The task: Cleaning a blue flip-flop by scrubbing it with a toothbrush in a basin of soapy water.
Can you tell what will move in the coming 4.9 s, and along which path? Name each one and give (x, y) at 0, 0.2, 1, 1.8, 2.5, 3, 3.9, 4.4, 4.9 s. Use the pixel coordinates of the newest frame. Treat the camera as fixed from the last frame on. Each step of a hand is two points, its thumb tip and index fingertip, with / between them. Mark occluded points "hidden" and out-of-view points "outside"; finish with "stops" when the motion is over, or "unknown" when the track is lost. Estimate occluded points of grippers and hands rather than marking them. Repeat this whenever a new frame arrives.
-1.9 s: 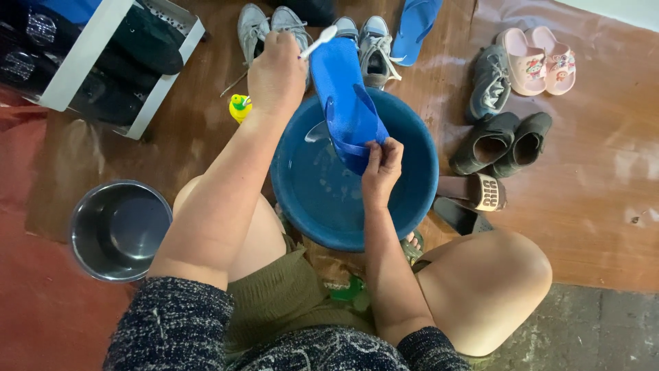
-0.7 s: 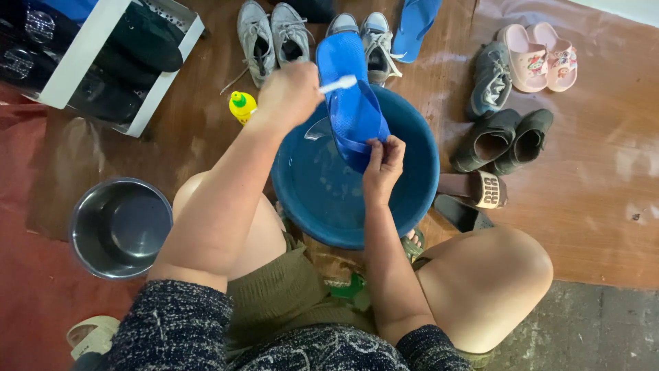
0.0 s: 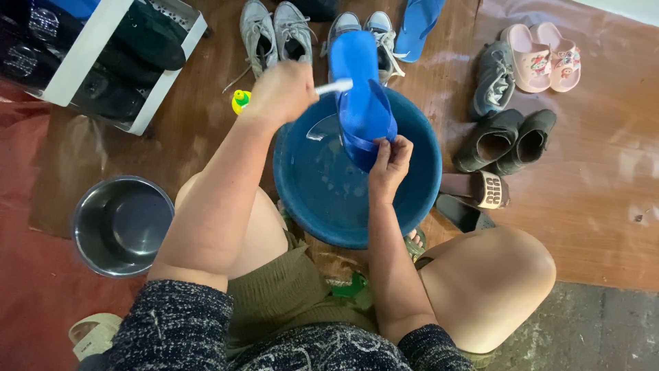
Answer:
blue flip-flop: (361, 100) (363, 99) (356, 102) (347, 105) (350, 108) (362, 102) (358, 102) (364, 100) (364, 101)
white and purple toothbrush: (320, 90) (314, 63) (321, 68) (328, 80) (324, 76) (332, 94) (330, 78) (342, 110) (325, 63)
left hand: (319, 93)/(312, 94) (311, 67)/(302, 67) (320, 74)/(308, 63) (324, 86)/(316, 73) (319, 84)/(311, 78) (318, 90)/(312, 93) (323, 89)/(319, 76) (334, 117)/(332, 109) (322, 74)/(313, 58)

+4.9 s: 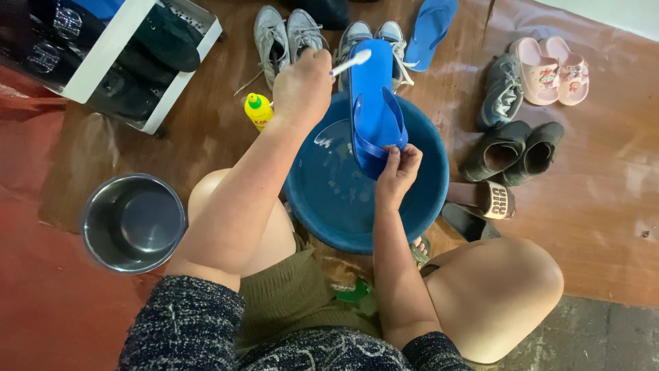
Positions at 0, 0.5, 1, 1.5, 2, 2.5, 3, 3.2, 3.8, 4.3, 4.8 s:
blue flip-flop: (375, 107) (372, 107) (365, 108) (363, 109) (359, 111) (363, 110) (364, 112) (370, 108) (366, 112) (368, 110) (375, 107)
white and purple toothbrush: (339, 69) (342, 82) (344, 85) (347, 96) (343, 82) (348, 113) (353, 121) (351, 133) (353, 133) (338, 77) (345, 93)
left hand: (335, 79)/(328, 64) (336, 90)/(329, 84) (339, 89)/(332, 82) (337, 93)/(331, 97) (331, 86)/(328, 85) (330, 110)/(334, 119) (336, 120)/(338, 129) (342, 139)/(336, 135) (341, 129)/(336, 140) (333, 84)/(327, 71) (334, 101)/(334, 95)

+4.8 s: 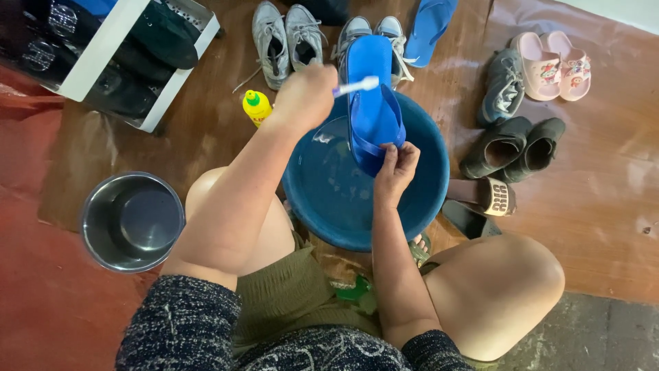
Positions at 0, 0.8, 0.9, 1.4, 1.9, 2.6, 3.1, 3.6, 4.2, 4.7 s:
white and purple toothbrush: (344, 90) (337, 68) (341, 86) (337, 61) (350, 90) (348, 100) (350, 134) (345, 90) (345, 88) (354, 110)
left hand: (332, 98)/(332, 92) (331, 77)/(323, 64) (327, 92)/(328, 87) (334, 75)/(323, 55) (335, 90)/(334, 97) (334, 101)/(329, 105) (339, 136)/(334, 135) (327, 93)/(328, 95) (334, 98)/(333, 85) (343, 117)/(342, 110)

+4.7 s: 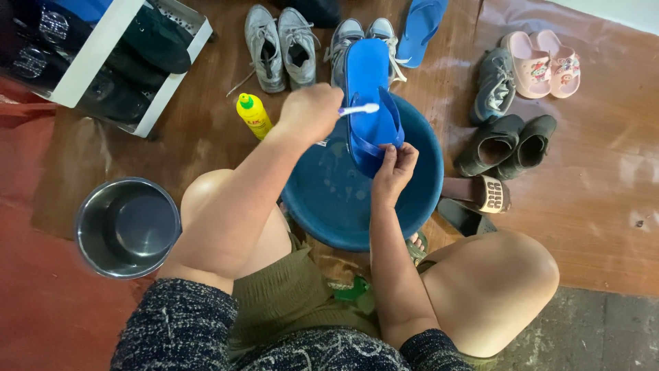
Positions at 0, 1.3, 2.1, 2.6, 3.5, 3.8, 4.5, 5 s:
blue flip-flop: (372, 106) (361, 108) (354, 109) (355, 110) (361, 108) (364, 102) (369, 104) (423, 111)
white and purple toothbrush: (347, 110) (342, 99) (328, 63) (332, 68) (343, 98) (368, 136) (350, 99) (335, 168)
left hand: (336, 117)/(335, 110) (330, 103)/(327, 97) (326, 76)/(313, 55) (328, 85)/(318, 61) (327, 101)/(329, 105) (352, 135)/(351, 137) (333, 112)/(332, 104) (328, 158)/(325, 162)
right hand: (394, 148)/(395, 148) (388, 148)/(390, 146) (382, 149)/(384, 147) (383, 149)/(386, 146) (389, 147)/(391, 145) (386, 141)/(398, 139) (399, 144)/(417, 136) (423, 146)/(441, 138)

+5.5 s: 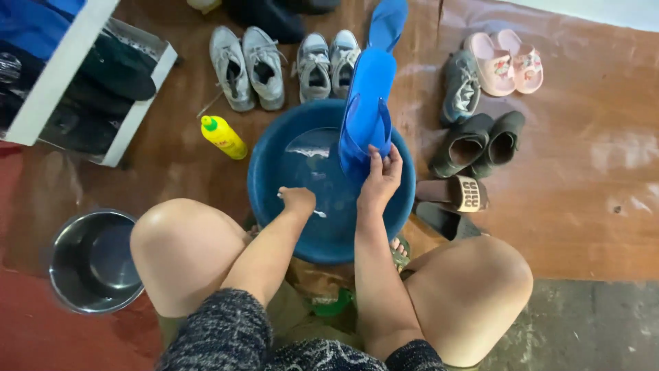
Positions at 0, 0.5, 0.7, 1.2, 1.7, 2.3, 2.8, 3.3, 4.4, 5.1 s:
blue flip-flop: (367, 111) (357, 114) (354, 119) (334, 121) (340, 118) (338, 118) (333, 121) (326, 121) (318, 123) (325, 129)
white and purple toothbrush: (313, 211) (302, 190) (306, 164) (287, 85) (289, 94) (285, 78) (292, 123) (293, 106) (295, 97) (297, 128)
left hand: (296, 207)/(299, 205) (294, 178)/(290, 187) (293, 152)/(287, 164) (273, 86)/(269, 86) (272, 90)/(268, 100) (270, 83)/(266, 86) (284, 120)/(276, 126) (285, 109)/(276, 109) (287, 99)/(280, 103) (285, 118)/(272, 138)
right hand: (376, 154)/(389, 143) (373, 155)/(375, 154) (371, 159)/(373, 158) (360, 158)/(361, 155) (365, 157)/(365, 154) (360, 158)/(362, 155) (358, 159)/(360, 155) (350, 158)/(352, 156) (346, 159)/(347, 157) (355, 160)/(358, 159)

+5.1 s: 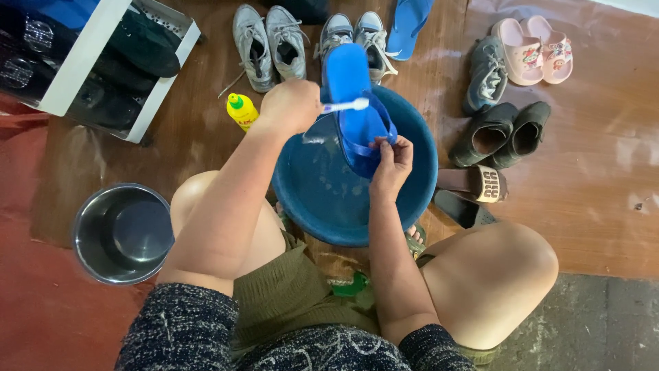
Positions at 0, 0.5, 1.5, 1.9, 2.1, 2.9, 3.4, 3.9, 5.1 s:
blue flip-flop: (357, 109) (366, 102) (380, 100) (381, 103) (378, 105) (396, 95) stops
white and purple toothbrush: (332, 107) (323, 83) (330, 90) (332, 131) (333, 137) (351, 106) (343, 134) (343, 146) (354, 125)
left hand: (320, 96)/(306, 116) (317, 85)/(304, 83) (323, 94)/(312, 91) (325, 123)/(304, 138) (323, 131)/(309, 142) (343, 100)/(334, 120) (338, 128)/(328, 142) (338, 143)/(325, 149) (344, 121)/(335, 128)
right hand: (386, 142)/(390, 141) (388, 142)/(390, 138) (393, 142)/(396, 139) (396, 143)/(401, 140) (399, 142)/(404, 140) (393, 139)/(399, 138) (402, 142)/(406, 141) (403, 140)/(408, 140) (397, 138)/(403, 138)

